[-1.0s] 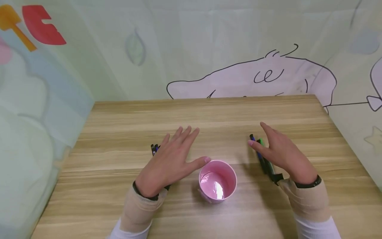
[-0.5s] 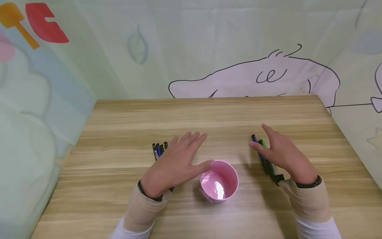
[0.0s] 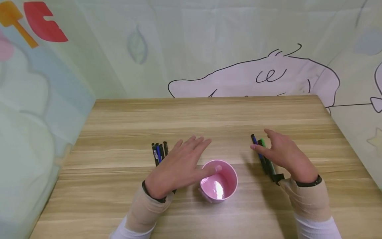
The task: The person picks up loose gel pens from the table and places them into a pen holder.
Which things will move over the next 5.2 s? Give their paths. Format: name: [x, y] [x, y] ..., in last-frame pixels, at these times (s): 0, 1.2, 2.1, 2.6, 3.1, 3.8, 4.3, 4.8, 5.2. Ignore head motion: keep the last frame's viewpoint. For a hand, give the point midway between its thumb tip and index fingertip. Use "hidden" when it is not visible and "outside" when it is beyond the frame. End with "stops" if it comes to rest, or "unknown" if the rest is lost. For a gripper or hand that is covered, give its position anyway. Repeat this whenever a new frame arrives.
left hand: [207, 152] [211, 162] [212, 171] [211, 177] [210, 180] [212, 179] [210, 180] [209, 180] [211, 176]
right hand: [250, 137] [253, 143] [256, 145] stops

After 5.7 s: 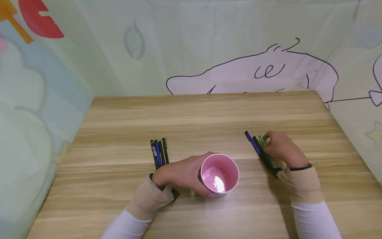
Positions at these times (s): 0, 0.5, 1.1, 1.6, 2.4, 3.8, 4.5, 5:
green gel pen: [268, 153] [268, 152] [269, 148] [269, 146] [264, 140] [260, 135] [255, 134] [254, 133]
right hand: [257, 144] [257, 142] [255, 138] [255, 134] [254, 128] [251, 123] [246, 123] [245, 122]

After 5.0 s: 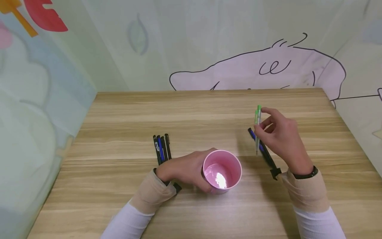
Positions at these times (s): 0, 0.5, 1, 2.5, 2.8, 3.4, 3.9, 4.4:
green gel pen: [258, 130] [257, 129] [256, 129] [254, 127] [254, 127] [252, 128] [249, 130] [246, 131]
right hand: [249, 119] [249, 119] [248, 119] [248, 116] [248, 117] [247, 116] [245, 118] [241, 122]

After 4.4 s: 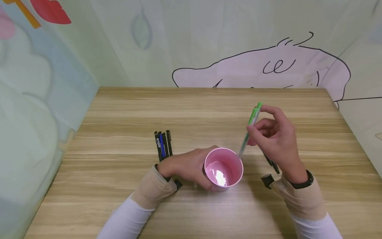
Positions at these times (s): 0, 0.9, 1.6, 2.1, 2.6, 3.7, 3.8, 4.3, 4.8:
green gel pen: [249, 130] [244, 136] [227, 168] stops
right hand: [244, 120] [237, 130] [231, 138] [233, 135] [235, 135] [238, 135] [239, 135] stops

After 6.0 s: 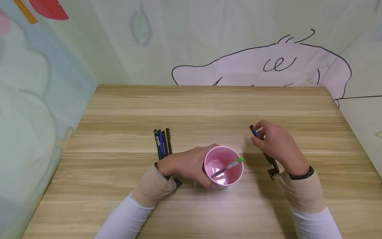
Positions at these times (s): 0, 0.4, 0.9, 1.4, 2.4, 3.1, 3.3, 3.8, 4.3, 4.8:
black gel pen: [272, 159] [272, 159] [272, 159] [272, 159] [272, 159] [266, 151] [266, 151] [266, 151] [264, 150] [263, 148]
right hand: [245, 135] [247, 135] [250, 135] [251, 135] [253, 138] [252, 139] [251, 139] [251, 139] [252, 136] [252, 135]

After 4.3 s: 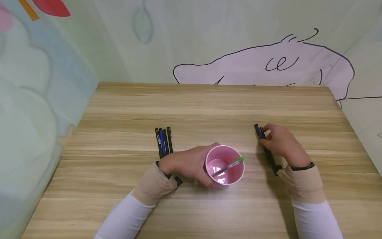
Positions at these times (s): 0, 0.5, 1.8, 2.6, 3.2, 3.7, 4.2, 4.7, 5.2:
black gel pen: [269, 150] [268, 148] [264, 144] [263, 142] [262, 140] [261, 140] [260, 139] stops
right hand: [254, 136] [253, 134] [253, 130] [252, 128] [251, 126] [251, 126] [250, 125] stops

